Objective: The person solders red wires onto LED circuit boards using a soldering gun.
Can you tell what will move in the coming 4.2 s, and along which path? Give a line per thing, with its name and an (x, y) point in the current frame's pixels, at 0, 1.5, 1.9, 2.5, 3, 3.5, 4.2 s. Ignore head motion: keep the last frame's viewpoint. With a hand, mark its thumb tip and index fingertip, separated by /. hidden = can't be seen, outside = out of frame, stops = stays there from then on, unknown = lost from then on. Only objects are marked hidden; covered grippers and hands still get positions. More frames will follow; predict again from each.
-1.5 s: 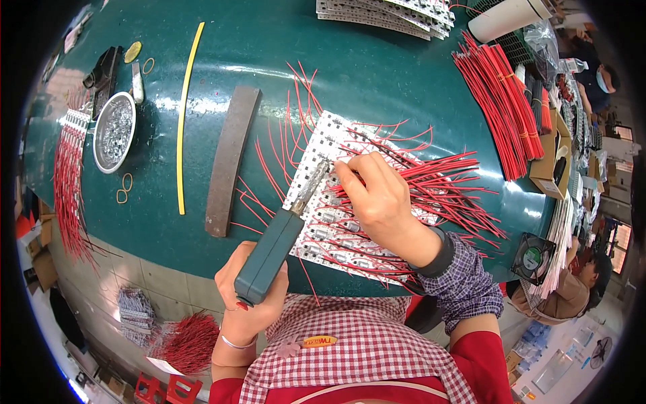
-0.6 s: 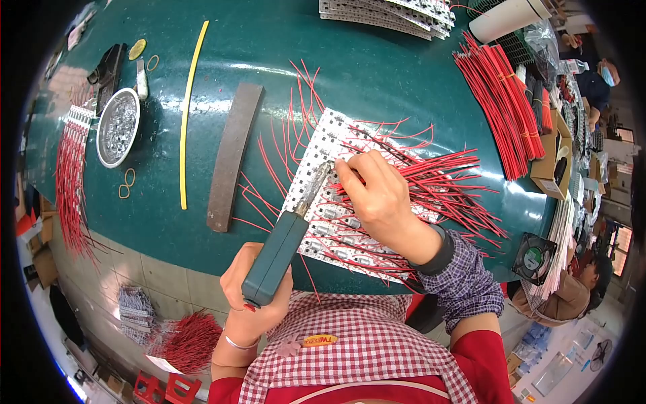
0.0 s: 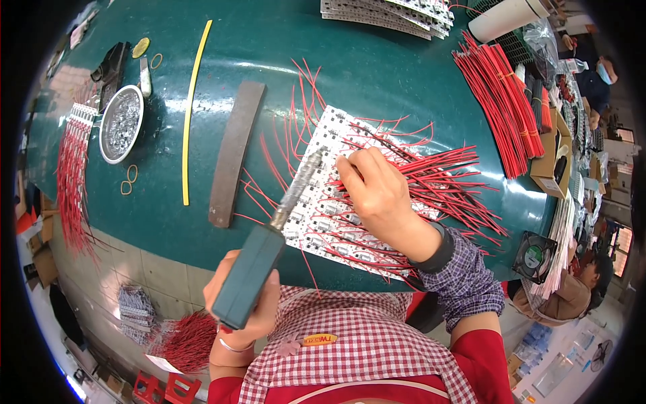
teal soldering gun: (256, 261) (269, 250) (275, 250) (268, 257) (277, 256) stops
handful of red wires: (422, 170) (424, 213) (424, 213) (423, 214) (421, 214) stops
left hand: (268, 274)/(261, 263) (276, 273)/(270, 258) (277, 271)/(271, 262) (273, 276)/(269, 265) (278, 276)/(272, 266) (280, 280)/(274, 270) (281, 277)/(276, 263)
right hand: (352, 182)/(341, 160) (351, 194)/(338, 174) (348, 195)/(338, 173) (347, 195)/(337, 174) (342, 197)/(335, 177) stops

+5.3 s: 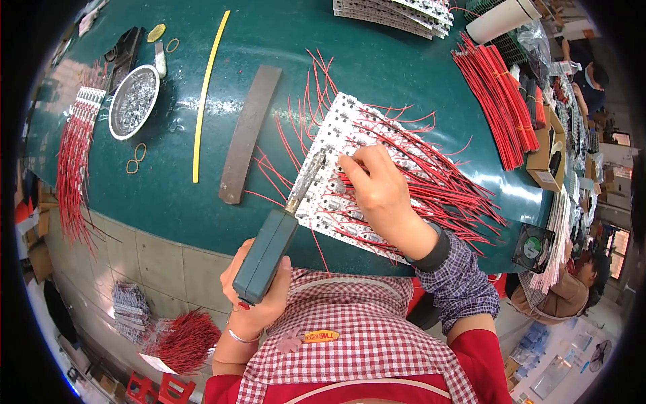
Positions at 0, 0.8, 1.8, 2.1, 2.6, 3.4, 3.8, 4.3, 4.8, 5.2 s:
teal soldering gun: (272, 242) (262, 243) (279, 244) (280, 245) (272, 250) (281, 248) (262, 256) (252, 256) (259, 258) (264, 260)
handful of red wires: (424, 194) (422, 201) (424, 204) (424, 205) (422, 204) (418, 204) (423, 208) (416, 211) stops
left hand: (282, 265)/(276, 250) (274, 262)/(266, 248) (281, 263)/(275, 256) (281, 263)/(276, 257) (278, 271)/(273, 260) (281, 274)/(278, 265) (273, 274)/(267, 259) (268, 271)/(258, 258) (270, 277)/(262, 262) (275, 279)/(264, 262)
right hand: (354, 178)/(346, 160) (363, 192)/(335, 161) (353, 190)/(340, 171) (352, 192)/(341, 172) (349, 192)/(339, 171) (342, 193)/(338, 174) (350, 195)/(340, 173) (356, 206)/(329, 173) (356, 208)/(332, 181) (353, 208)/(331, 186)

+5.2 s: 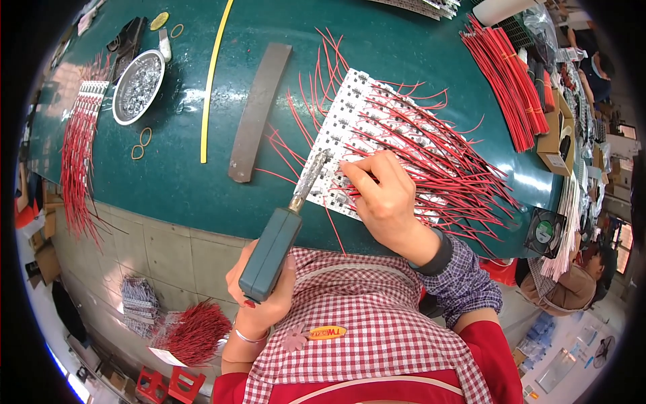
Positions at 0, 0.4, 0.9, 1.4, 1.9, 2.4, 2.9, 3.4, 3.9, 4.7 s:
teal soldering gun: (277, 241) (285, 241) (272, 253) (281, 249) (287, 245) (286, 249) (290, 249) (124, 297) (264, 247) (278, 243)
left hand: (287, 262)/(277, 243) (291, 261)/(284, 247) (284, 270)/(279, 258) (285, 268)/(280, 251) (287, 266)/(284, 252) (287, 269)/(283, 253) (291, 268)/(284, 259) (166, 302)/(132, 272) (282, 264)/(274, 254) (286, 262)/(283, 250)
right hand: (368, 186)/(346, 163) (364, 185)/(345, 162) (364, 183)/(345, 162) (353, 182)/(347, 165) (357, 183)/(345, 164) (352, 182)/(346, 164) (357, 182)/(343, 162) (359, 180)/(343, 163) (354, 180)/(346, 165) (352, 184)/(345, 167)

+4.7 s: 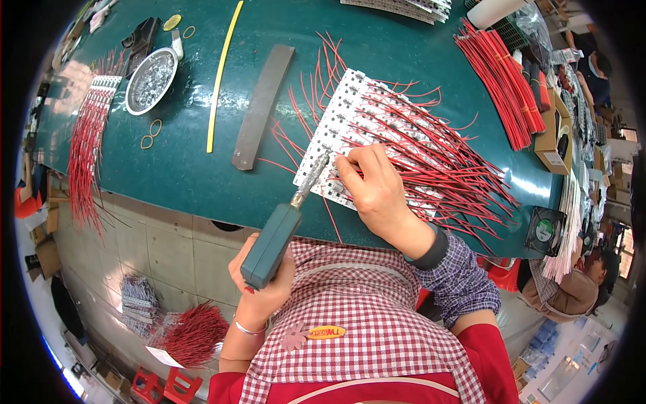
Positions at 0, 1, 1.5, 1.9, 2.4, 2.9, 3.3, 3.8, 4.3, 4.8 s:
teal soldering gun: (277, 233) (257, 242) (267, 247) (278, 246) (286, 248) (275, 255) (283, 254) (295, 256) (282, 262) (285, 258)
left hand: (284, 253)/(281, 240) (275, 257)/(267, 245) (280, 265)/(276, 251) (285, 266)/(281, 253) (287, 268)/(281, 257) (284, 272)/(281, 258) (289, 272)/(280, 255) (295, 276)/(287, 262) (287, 276)/(286, 266) (290, 273)/(287, 261)
right hand: (349, 178)/(343, 160) (361, 189)/(335, 161) (352, 187)/(335, 170) stops

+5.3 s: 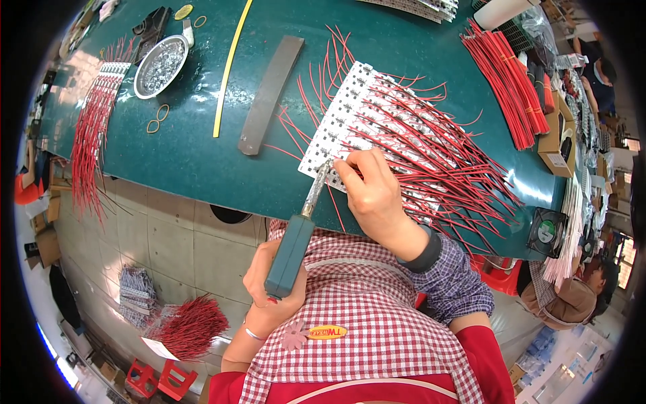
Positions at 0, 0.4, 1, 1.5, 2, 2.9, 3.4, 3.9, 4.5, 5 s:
teal soldering gun: (293, 244) (291, 244) (291, 244) (287, 250) (271, 247) (256, 244) (257, 246) (264, 248) (270, 252) (267, 257)
handful of red wires: (417, 184) (416, 183) (416, 182) (416, 181) (417, 180) (406, 181) (431, 189) (419, 195) stops
left hand: (295, 264)/(290, 248) (295, 264)/(291, 252) (295, 262)/(291, 249) (293, 265)/(289, 255) (286, 262)/(279, 249) (273, 253)/(264, 242) (274, 256)/(266, 245) (279, 261)/(272, 248) (282, 266)/(277, 254) (281, 272)/(275, 260)
right hand: (348, 178)/(338, 162) (351, 176)/(338, 161) (351, 177)/(338, 162) (351, 178)/(339, 162) (353, 176)/(341, 162) (323, 169)/(326, 162) (360, 174)/(349, 154) (337, 191)/(333, 173) (341, 189)/(330, 168) (350, 186)/(337, 169)

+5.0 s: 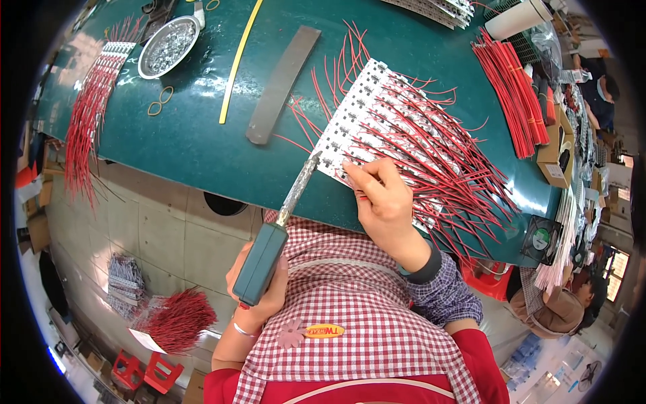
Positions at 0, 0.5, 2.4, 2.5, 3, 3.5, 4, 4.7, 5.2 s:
right hand: (355, 182)/(344, 164) (353, 185)/(343, 168) (347, 185)/(340, 171) (347, 185)/(340, 171) (341, 178)/(341, 170) (342, 178)/(339, 168) (349, 187)/(340, 171) stops

